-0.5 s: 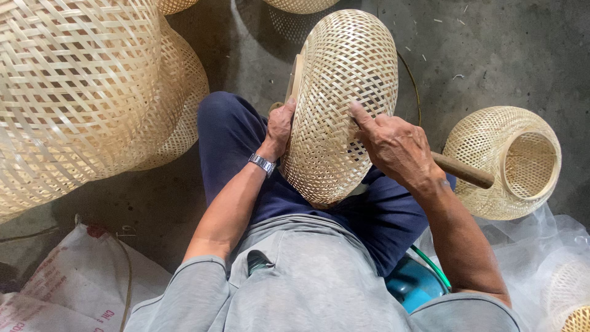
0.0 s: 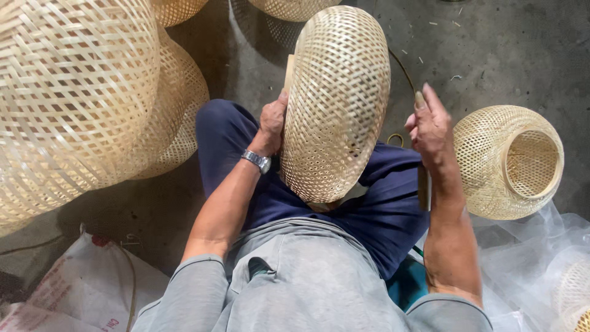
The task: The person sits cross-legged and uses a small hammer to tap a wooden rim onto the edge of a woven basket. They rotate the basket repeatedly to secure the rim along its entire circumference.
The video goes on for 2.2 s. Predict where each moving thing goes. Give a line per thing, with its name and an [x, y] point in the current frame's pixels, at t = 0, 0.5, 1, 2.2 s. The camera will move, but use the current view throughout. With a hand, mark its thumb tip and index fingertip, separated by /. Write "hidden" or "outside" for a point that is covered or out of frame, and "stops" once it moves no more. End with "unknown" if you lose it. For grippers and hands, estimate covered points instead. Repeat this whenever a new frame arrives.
woven bamboo basket with wooden rim: [334, 104] [348, 100] [354, 106] [358, 101]
wooden-handled hand tool: [423, 161] [398, 177] [405, 169] [407, 165]
left hand: [284, 92]/[300, 104] [294, 66]/[311, 79] [289, 98]/[310, 108] [299, 97]/[315, 107]
right hand: [418, 101]/[412, 95] [405, 128]/[387, 141] [410, 121]/[400, 134] [419, 111]/[409, 125]

